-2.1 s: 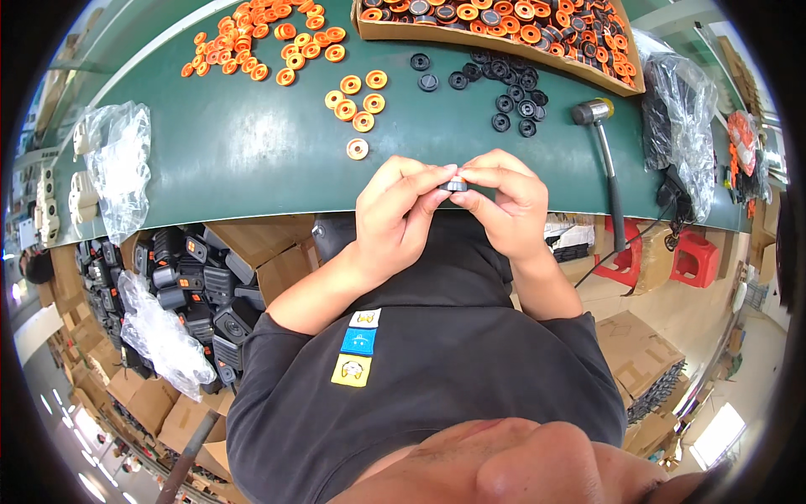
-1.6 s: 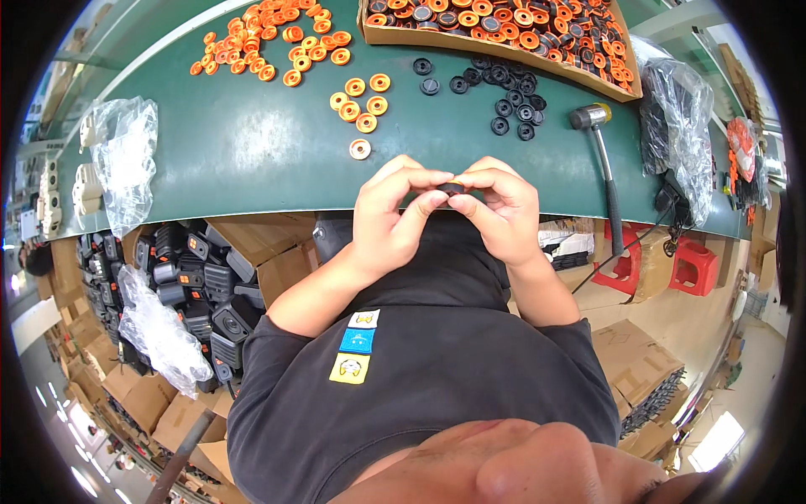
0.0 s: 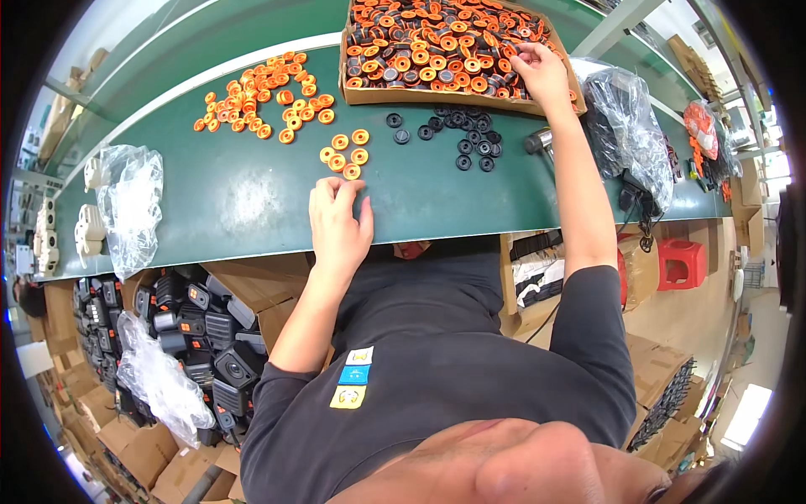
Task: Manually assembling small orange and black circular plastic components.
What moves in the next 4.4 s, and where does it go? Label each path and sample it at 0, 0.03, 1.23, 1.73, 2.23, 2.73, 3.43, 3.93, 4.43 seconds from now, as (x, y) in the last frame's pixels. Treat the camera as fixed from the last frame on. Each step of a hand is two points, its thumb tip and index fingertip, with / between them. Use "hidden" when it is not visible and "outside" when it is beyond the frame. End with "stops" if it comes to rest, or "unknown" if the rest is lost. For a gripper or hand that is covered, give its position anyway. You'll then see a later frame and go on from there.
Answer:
orange plastic disc: hidden hidden (414, 197) (420, 210) (421, 209) (422, 209) (420, 216) stops
black plastic cap: (463, 163) (463, 163) (452, 188) (434, 206) (435, 203) (433, 207) (426, 216) stops
left hand: (364, 201)/(359, 183) (361, 202)/(357, 185) (416, 210)/(416, 194) (415, 209)/(420, 201) (420, 222)/(424, 194) (421, 226)/(424, 197) (418, 232)/(425, 204) stops
right hand: (515, 55)/(522, 46) (510, 61)/(517, 50) (449, 197)/(446, 176) (436, 221)/(442, 210) (435, 219)/(434, 192) (435, 221)/(434, 194) (432, 225)/(428, 206) stops

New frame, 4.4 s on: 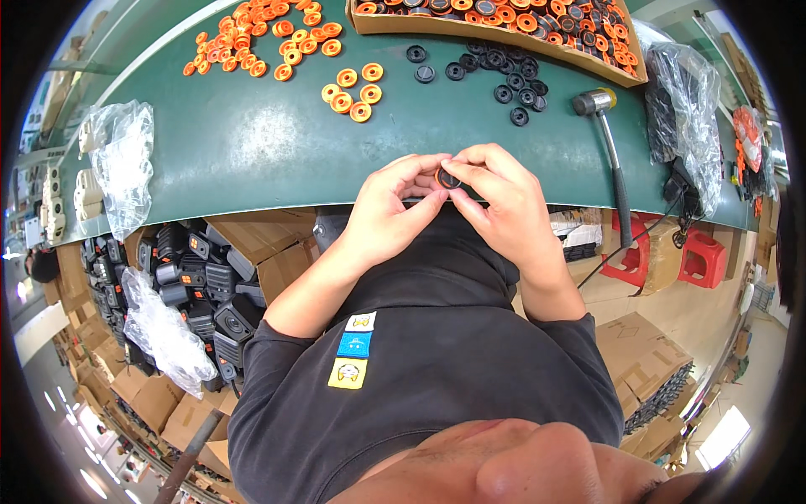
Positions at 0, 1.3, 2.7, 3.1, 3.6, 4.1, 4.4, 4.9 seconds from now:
orange plastic disc: (445, 176) (449, 166) (448, 174) (451, 173) (451, 180) (447, 196) (450, 199) (450, 181)
black plastic cap: (450, 176) (450, 174) (448, 174) (451, 171) (451, 174) (447, 191) (450, 194) (450, 181)
left hand: (437, 193)/(448, 160) (440, 180)/(448, 150) (436, 175)/(445, 155) (439, 187)/(449, 152) (443, 185)/(446, 160) (445, 197)/(438, 179) (447, 200)/(439, 182) (446, 197)/(445, 157)
right hand: (456, 190)/(450, 165) (452, 188)/(452, 159) (449, 191)/(450, 157) (451, 188)/(454, 157) (456, 185)/(459, 164) (446, 205)/(453, 184) (452, 204)/(457, 186) (457, 186)/(465, 151)

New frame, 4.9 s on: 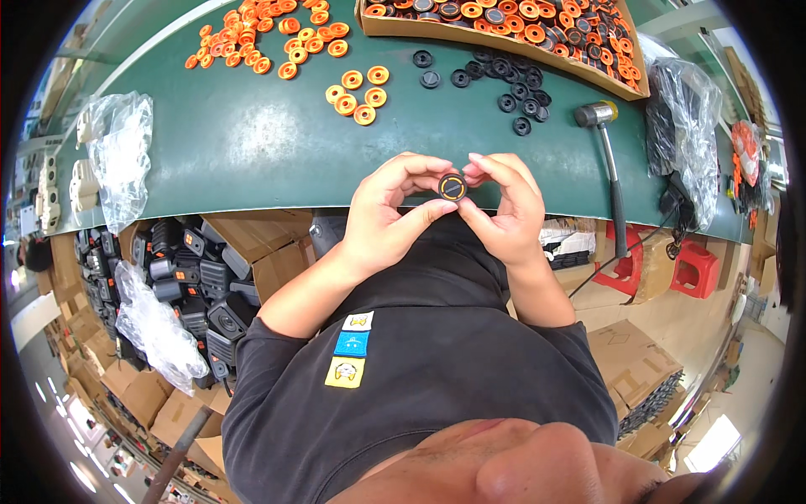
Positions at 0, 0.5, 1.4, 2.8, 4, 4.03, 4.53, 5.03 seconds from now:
orange plastic disc: (452, 188) (455, 181) (447, 148) hidden hidden hidden hidden hidden
black plastic cap: (452, 188) (452, 187) (455, 150) hidden hidden hidden hidden hidden
orange plastic disc: (364, 115) (364, 115) (364, 115) (385, 121) (455, 166) (455, 167) (456, 173) (457, 177)
black plastic cap: (521, 126) (521, 126) (521, 126) (541, 135) (476, 164) (477, 165) (472, 174) (466, 176)
left hand: (447, 204)/(448, 164) (443, 194)/(447, 168) (412, 170)/(409, 137) (389, 144)/(399, 119) (450, 175)/(459, 145) (452, 175)/(461, 145) (453, 182)/(462, 156) (449, 190)/(459, 157)
right hand: (458, 193)/(468, 159) (458, 194)/(462, 176) (466, 146)/(463, 127) (524, 129)/(525, 112) (471, 179)/(478, 146) (471, 180)/(477, 147) (468, 187)/(473, 158) (464, 189)/(470, 162)

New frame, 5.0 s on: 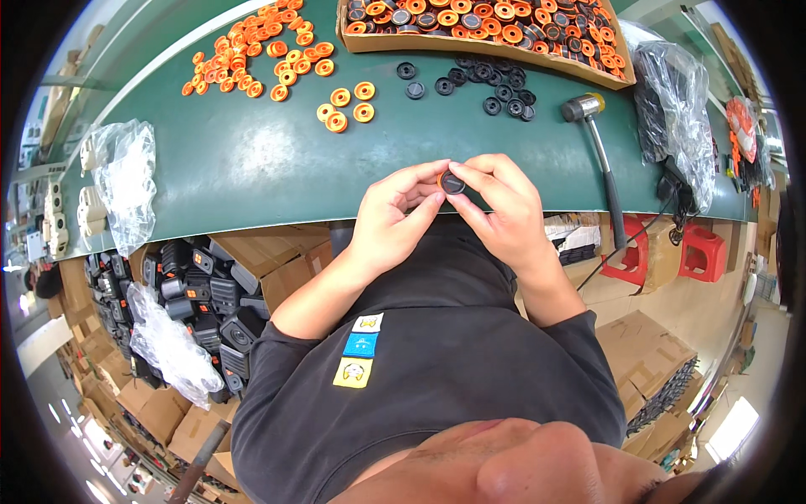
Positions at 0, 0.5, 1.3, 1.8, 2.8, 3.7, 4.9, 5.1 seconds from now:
black plastic cap: (453, 181) (448, 179) (435, 182) (445, 187) (436, 175) hidden hidden hidden
left hand: (441, 196)/(448, 163) (436, 196)/(444, 164) (428, 179)/(431, 150) (435, 193)/(443, 167) (420, 187)/(424, 164) (396, 172)/(394, 153) (381, 141)/(380, 115) (365, 134)/(370, 105)
right hand: (455, 194)/(457, 167) (451, 193)/(452, 167) (441, 198)/(440, 162) (447, 194)/(446, 173) (438, 195)/(433, 162) (585, 16)/(590, 9) (508, 110)/(506, 94) (512, 100)/(512, 88)

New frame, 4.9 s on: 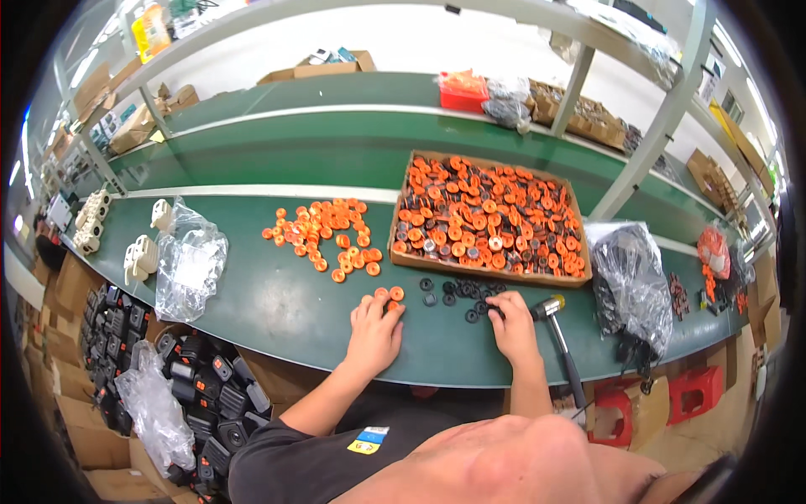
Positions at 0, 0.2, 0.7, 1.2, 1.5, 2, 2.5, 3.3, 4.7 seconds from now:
orange plastic disc: hidden hidden (376, 317) (444, 346) (444, 350) (443, 348) stops
black plastic cap: hidden (496, 305) (470, 344) (462, 348) (457, 354) (453, 354) (451, 355) (452, 349) (447, 349)
left hand: (399, 329)/(402, 309) (389, 321)/(397, 301) (377, 319)/(380, 305) (437, 347)/(445, 337) (443, 360)/(450, 342) (442, 362)/(449, 344) (444, 359)/(449, 345) (441, 361)/(449, 340) (439, 359)/(445, 338)
right hand: (492, 313)/(492, 301) (495, 306)/(496, 297) (472, 350)/(469, 341) (462, 359)/(464, 338) (454, 364)/(459, 343) (449, 364)/(460, 345) (450, 364)/(453, 343) (452, 360)/(457, 340) (448, 357)/(451, 341)

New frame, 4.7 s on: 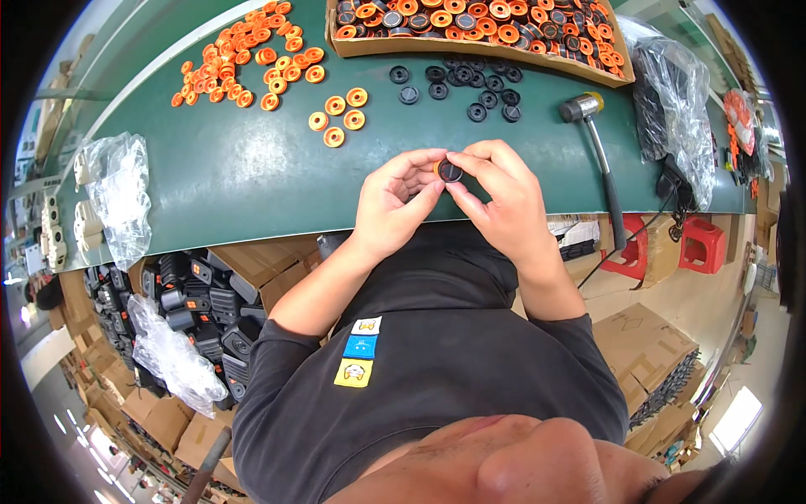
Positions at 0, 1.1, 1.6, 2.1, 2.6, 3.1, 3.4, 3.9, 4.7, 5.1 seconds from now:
orange plastic disc: (442, 169) (441, 182) (440, 185) (437, 184) (435, 183) (449, 184) (450, 194) (442, 188) (451, 194) (436, 201)
black plastic cap: (450, 170) (448, 182) (442, 184) (438, 184) (438, 187) (446, 191) (448, 201) (442, 188) (450, 187) (436, 196)
left hand: (439, 185)/(444, 153) (433, 193)/(441, 163) (428, 195)/(438, 165) (427, 198)/(434, 166) (428, 185)/(432, 159) (434, 196)/(445, 168) (438, 205)/(448, 182) (433, 188)/(439, 164) (441, 198)/(443, 174) (431, 203)/(429, 183)

